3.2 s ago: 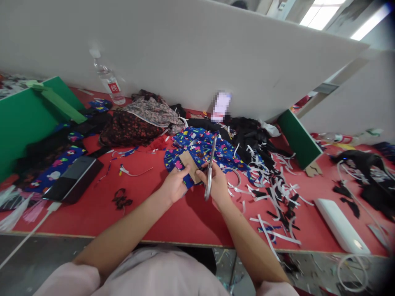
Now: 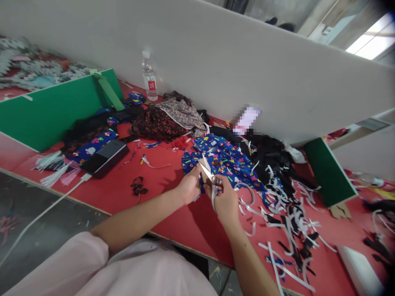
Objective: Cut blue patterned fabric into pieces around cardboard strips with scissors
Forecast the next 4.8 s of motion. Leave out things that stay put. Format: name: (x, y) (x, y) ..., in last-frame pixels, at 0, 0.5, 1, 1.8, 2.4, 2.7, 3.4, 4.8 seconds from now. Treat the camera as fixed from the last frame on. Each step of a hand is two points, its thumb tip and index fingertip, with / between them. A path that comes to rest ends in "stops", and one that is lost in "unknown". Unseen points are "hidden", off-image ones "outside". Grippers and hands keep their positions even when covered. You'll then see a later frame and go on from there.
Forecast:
large metal scissors: (212, 179) (221, 176) (221, 179) (226, 179) (214, 191) (213, 191) (232, 179) (233, 176)
brown cardboard strip: (205, 169) (202, 171) (203, 172) (197, 166) (182, 150) (183, 149) (189, 152) (225, 169)
left hand: (203, 162)/(208, 167) (202, 168)/(204, 164) (202, 168)/(206, 163) (199, 162)/(201, 155) (181, 145)/(186, 139) (182, 145)/(187, 138) (190, 149)/(194, 141) (201, 161)/(215, 161)
right hand: (208, 186)/(213, 178) (215, 183)/(221, 175) (215, 184)/(218, 176) (215, 184)/(217, 176) (212, 192)/(204, 192) (212, 193)/(204, 193) (223, 184)/(222, 181) (223, 183)/(231, 173)

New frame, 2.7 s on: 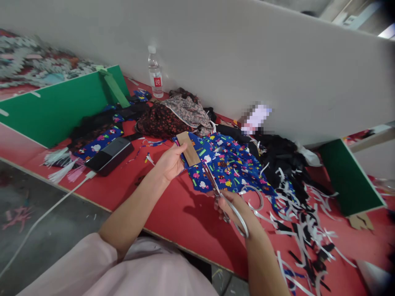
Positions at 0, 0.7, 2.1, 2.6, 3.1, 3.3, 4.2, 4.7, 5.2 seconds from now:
large metal scissors: (219, 194) (241, 182) (241, 179) (232, 181) (228, 181) (226, 183) (216, 182) (239, 180) (232, 183)
brown cardboard strip: (188, 149) (195, 152) (233, 172) (226, 172) (226, 171) (224, 171) (217, 173) (210, 174) (214, 177)
large blue patterned fabric: (224, 164) (225, 164) (231, 163) (229, 163) (233, 160) (233, 160) (233, 161) (227, 162) (227, 162)
left hand: (188, 144)/(192, 137) (195, 149)/(200, 141) (207, 161)/(222, 162) (208, 162)/(223, 164) (208, 164)/(223, 165) (208, 168)/(218, 167) (216, 180)/(216, 176) (211, 174)/(212, 167) (215, 178)/(217, 168)
right hand: (218, 197)/(210, 196) (230, 188)/(229, 184) (230, 186)/(238, 176) (224, 187)/(231, 176) (225, 188)/(229, 177) (224, 188)/(227, 177) (214, 189)/(219, 176) (227, 183)/(232, 177) (221, 189)/(227, 179)

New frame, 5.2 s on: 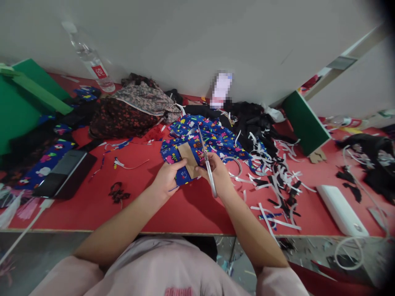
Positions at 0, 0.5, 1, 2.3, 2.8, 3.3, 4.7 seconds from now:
large metal scissors: (207, 160) (209, 156) (210, 158) (209, 162) (214, 154) (201, 166) (208, 173)
brown cardboard strip: (189, 160) (191, 160) (193, 161) (192, 170) (195, 168) (184, 183) (151, 160)
large blue patterned fabric: (197, 142) (201, 140) (200, 140) (209, 143) (206, 142) (210, 142) (200, 142)
left hand: (190, 161)/(190, 151) (191, 161)/(190, 151) (188, 158)/(190, 149) (191, 165)/(189, 145) (185, 174)/(186, 161) (196, 180)/(199, 176) (163, 153)/(169, 146)
right hand: (197, 170)/(202, 159) (199, 169)/(203, 155) (199, 169)/(204, 157) (204, 173)/(203, 162) (208, 167)/(209, 155) (201, 177)/(199, 164) (208, 179)/(200, 179)

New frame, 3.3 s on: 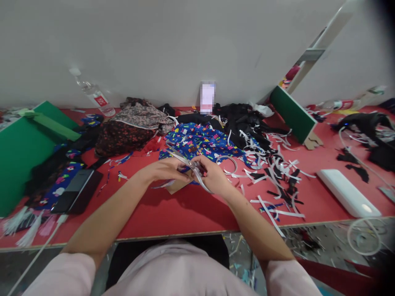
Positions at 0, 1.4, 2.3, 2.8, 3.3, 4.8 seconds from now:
large metal scissors: (193, 167) (200, 172) stops
brown cardboard strip: (179, 184) (147, 167) (151, 172) stops
large blue patterned fabric: (197, 144) (188, 145) stops
left hand: (189, 180)/(193, 176) (156, 159)/(162, 153) (161, 163)/(165, 157) (165, 167)/(166, 164) stops
right hand: (194, 176)/(191, 165) (199, 177)/(195, 179) (201, 175)/(195, 183) stops

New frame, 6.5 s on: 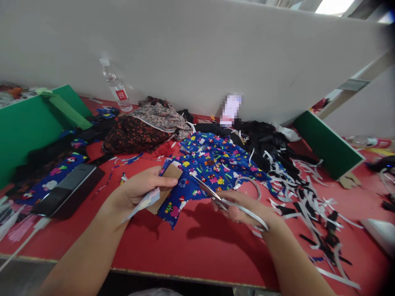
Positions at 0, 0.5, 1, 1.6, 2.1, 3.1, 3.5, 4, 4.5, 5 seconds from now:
large metal scissors: (221, 201) (221, 200) (218, 199) (217, 199) (216, 199) stops
brown cardboard strip: (164, 188) (164, 188) (164, 189) (166, 190) (168, 191) (171, 194) (172, 195) (174, 196) (176, 197) (178, 200)
left hand: (180, 183)/(183, 180) (180, 184)/(182, 180) (180, 185)/(183, 180) (182, 186)/(183, 182) (183, 188)/(186, 184) (186, 191)/(190, 186) (188, 191)/(191, 187) (189, 191)/(192, 186) (191, 194)/(194, 189) (195, 197)/(196, 192)
right hand: (233, 210)/(217, 212) (232, 210)/(218, 213) (231, 212)/(217, 213) (229, 210)/(218, 213) (228, 211)/(215, 212) (223, 210)/(215, 213) (226, 211)/(214, 213) (222, 211)/(215, 213) (219, 207)/(212, 211) (219, 210)/(209, 210)

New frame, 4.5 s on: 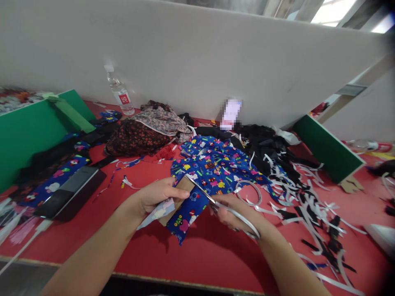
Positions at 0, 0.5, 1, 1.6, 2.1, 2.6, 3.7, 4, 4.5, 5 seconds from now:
large metal scissors: (214, 201) (213, 202) (213, 202) (213, 204) (213, 204) (213, 205) (211, 206) (214, 192) (218, 193) (225, 187)
brown cardboard strip: (177, 200) (178, 203) (178, 203) (179, 205) (179, 207) (179, 209) (179, 212) (180, 213) (198, 222) (204, 210)
small blue patterned fabric piece: hidden hidden hidden hidden hidden hidden (184, 230) (185, 230) (197, 240) (200, 225)
left hand: (192, 197)/(194, 192) (195, 200)/(196, 195) (195, 201)/(196, 196) (196, 204)/(196, 199) (195, 206)/(196, 200) (194, 211)/(198, 204) (195, 215)/(199, 208) (196, 215)/(196, 206) (209, 227)/(201, 225) (205, 188)/(203, 207)
right hand: (219, 210)/(213, 215) (219, 213)/(209, 214) (222, 215)/(213, 217) (221, 215)/(211, 215) (218, 215)/(213, 216) (220, 217)/(212, 218) (221, 217)/(212, 220) (214, 204)/(210, 203) (207, 210)/(206, 195) (217, 206)/(212, 191)

